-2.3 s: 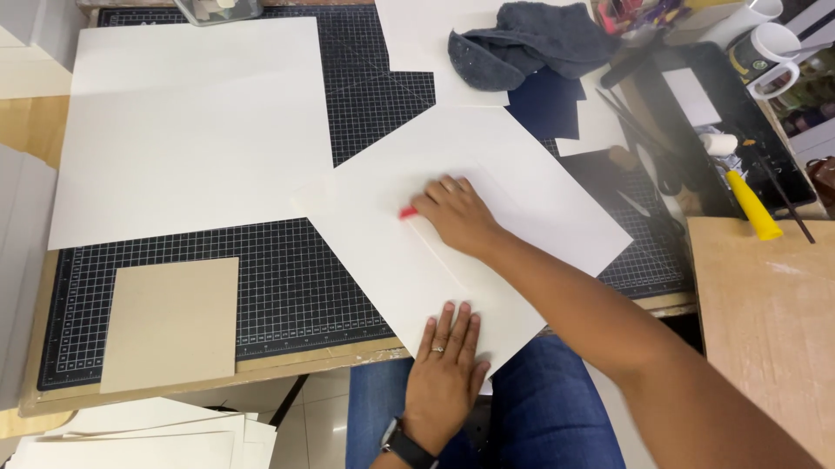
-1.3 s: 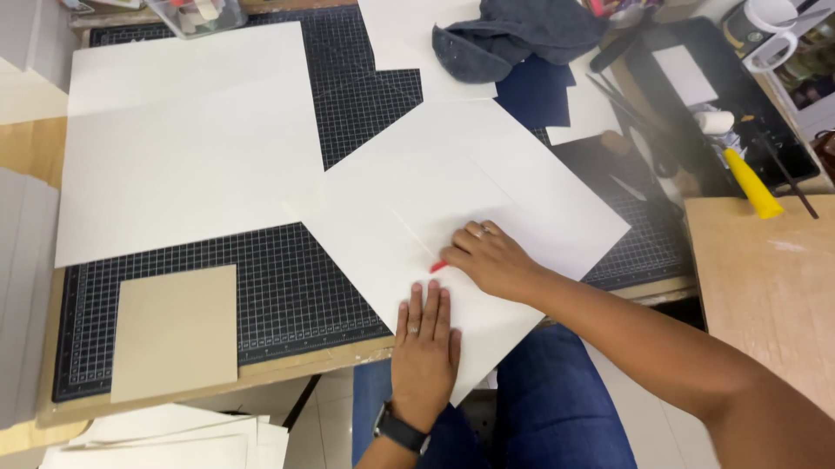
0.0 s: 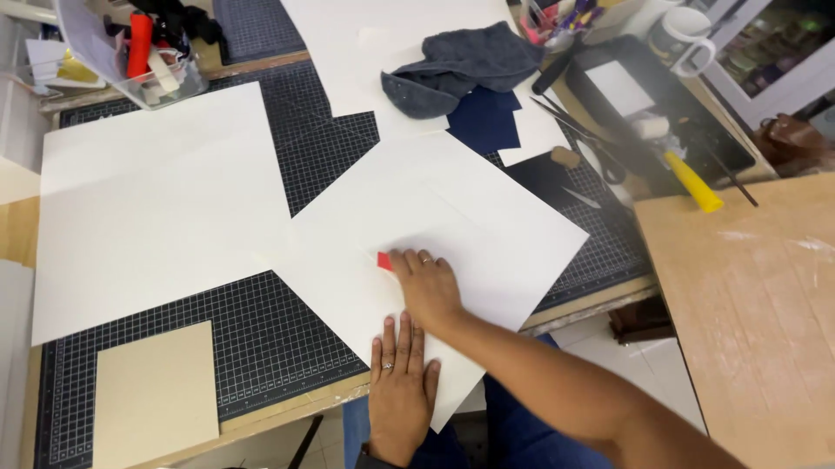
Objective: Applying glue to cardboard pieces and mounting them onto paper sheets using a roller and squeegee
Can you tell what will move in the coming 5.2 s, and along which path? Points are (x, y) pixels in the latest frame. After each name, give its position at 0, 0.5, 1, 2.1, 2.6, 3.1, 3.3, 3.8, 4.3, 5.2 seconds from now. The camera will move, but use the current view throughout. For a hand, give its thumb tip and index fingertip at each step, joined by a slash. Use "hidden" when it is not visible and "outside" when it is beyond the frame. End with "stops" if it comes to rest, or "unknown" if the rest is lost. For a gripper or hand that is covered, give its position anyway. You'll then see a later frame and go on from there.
red squeegee: (386, 261) (435, 251) (476, 235) (582, 198) hidden hidden hidden hidden (590, 203) (590, 203)
large white paper sheet: (428, 261) (430, 263) (436, 264) (430, 355) outside outside outside outside outside outside
large white paper sheet: (157, 206) (157, 206) (157, 206) (157, 206) (157, 206) (157, 206) (157, 206) (158, 197) (255, 211) (380, 250)
tan cardboard square: (157, 395) (157, 395) (157, 395) (157, 395) (157, 395) (157, 395) (157, 395) (157, 395) (157, 395) (273, 381)
left hand: (436, 361)/(419, 322) (437, 368)/(417, 326) (433, 375)/(413, 334) (345, 390)/(347, 408) outside outside outside outside outside (251, 442)/(260, 416)
right hand: (414, 268)/(397, 247) (454, 265)/(441, 245) (489, 255)/(477, 234) (570, 201)/(597, 175) unknown

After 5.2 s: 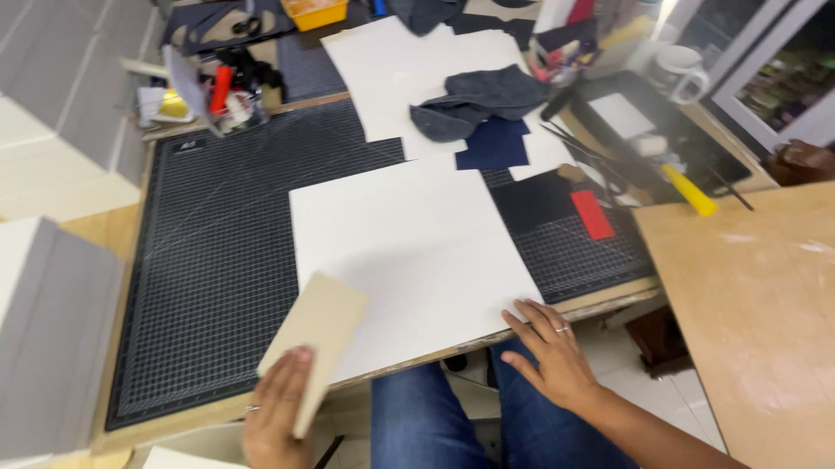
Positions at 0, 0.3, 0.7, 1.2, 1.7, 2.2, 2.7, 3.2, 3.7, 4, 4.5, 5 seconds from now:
large white paper sheet: (407, 261) (496, 194) stops
tan cardboard square: (313, 345) (577, 326) (771, 311) (773, 288) stops
yellow-handled glue roller: (676, 177) (676, 177) (676, 177) (676, 177) (678, 154) (675, 135) (691, 134) (688, 146) outside outside outside outside
left hand: (294, 388)/(304, 360) (575, 364)/(596, 352) (713, 375)/(743, 319) (683, 337)/(732, 318) (672, 335)/(708, 300) (676, 330)/(706, 298) (677, 328)/(699, 299) (677, 330)/(701, 301) (669, 335)/(697, 307) (660, 337)/(692, 309) (664, 332)/(695, 306) (662, 335)/(686, 309)
right hand: (506, 355)/(505, 314) (676, 316)/(620, 313) outside (764, 229)/(775, 215) (692, 167)/(679, 151) (680, 146)/(674, 135) (712, 143)/(697, 148) (716, 149)/(697, 159) outside outside outside outside

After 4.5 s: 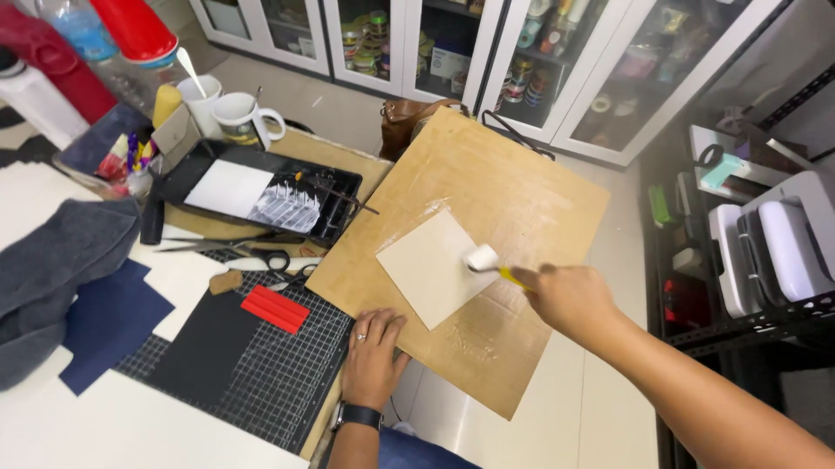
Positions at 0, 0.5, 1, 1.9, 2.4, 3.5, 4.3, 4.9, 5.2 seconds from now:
yellow-handled glue roller: (506, 272) (495, 295) (473, 286) (302, 208) (341, 209) (436, 325) (396, 266) (417, 239) (463, 293)
right hand: (535, 287)/(518, 273) (527, 311)/(512, 297) (502, 295)/(487, 288) (317, 214)/(302, 205) (365, 217)/(352, 202) (466, 347)/(455, 329) (418, 286)/(412, 270) (438, 259)/(429, 246) (486, 302)/(484, 299)

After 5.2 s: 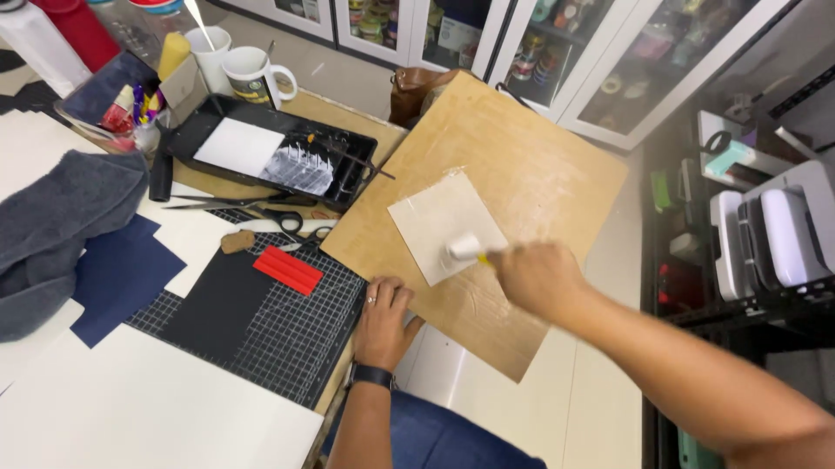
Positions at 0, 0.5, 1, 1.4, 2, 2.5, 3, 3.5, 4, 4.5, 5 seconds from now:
yellow-handled glue roller: (484, 258) (487, 218) (487, 195) (544, 235) (523, 223) (531, 225) (545, 222) (443, 181) (431, 187) (505, 156) (530, 266)
right hand: (505, 269)/(502, 266) (508, 231)/(505, 223) (504, 209)/(500, 201) (577, 243)/(557, 231) (555, 216)/(527, 218) (562, 219)/(536, 221) (578, 219)/(552, 218) (469, 179)/(444, 174) (459, 181)/(434, 178) (523, 168)/(513, 154) (552, 290)/(540, 270)

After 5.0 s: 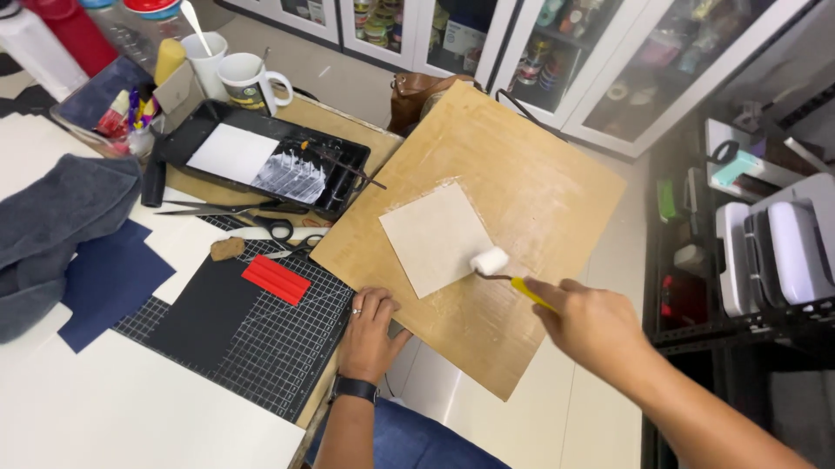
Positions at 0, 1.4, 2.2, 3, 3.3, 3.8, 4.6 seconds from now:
tan cardboard square: (437, 238) (437, 238) (437, 238) (437, 238) (439, 241) (450, 222) (442, 201)
yellow-handled glue roller: (519, 284) (415, 242) (459, 315) (315, 196) stops
left hand: (409, 334)/(396, 312) (409, 334)/(397, 315) (411, 333)/(397, 315) (417, 356)/(403, 288) (453, 314)/(398, 279) (410, 275)/(383, 241) (424, 246)/(385, 216)
right hand: (539, 310)/(529, 288) (429, 267)/(427, 253) (478, 330)/(470, 312) (467, 245)/(471, 224) (476, 264)/(491, 249) (513, 220)/(503, 208) (470, 220)/(482, 191)

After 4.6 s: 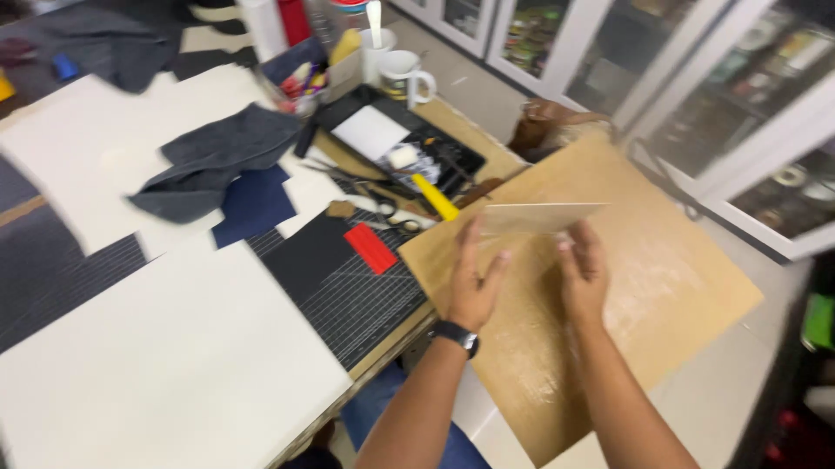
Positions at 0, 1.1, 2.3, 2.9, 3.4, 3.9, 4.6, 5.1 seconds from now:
tan cardboard square: (538, 219) (156, 385) (153, 381) (148, 380) (131, 388) (141, 382) (128, 386) (126, 384)
left hand: (508, 253)/(480, 215) (121, 425)/(110, 410) (121, 416)/(110, 405) (116, 418)/(106, 405) (110, 443)/(83, 417) (118, 428)/(101, 405) (135, 460)/(89, 440) (136, 453)/(91, 437)
right hand: (561, 246)/(582, 221) (217, 365)/(229, 341) (214, 365)/(229, 336) (208, 368)/(222, 337) (209, 369)/(218, 334) (216, 372)/(217, 338) (227, 380)/(208, 354) (225, 377)/(207, 356)

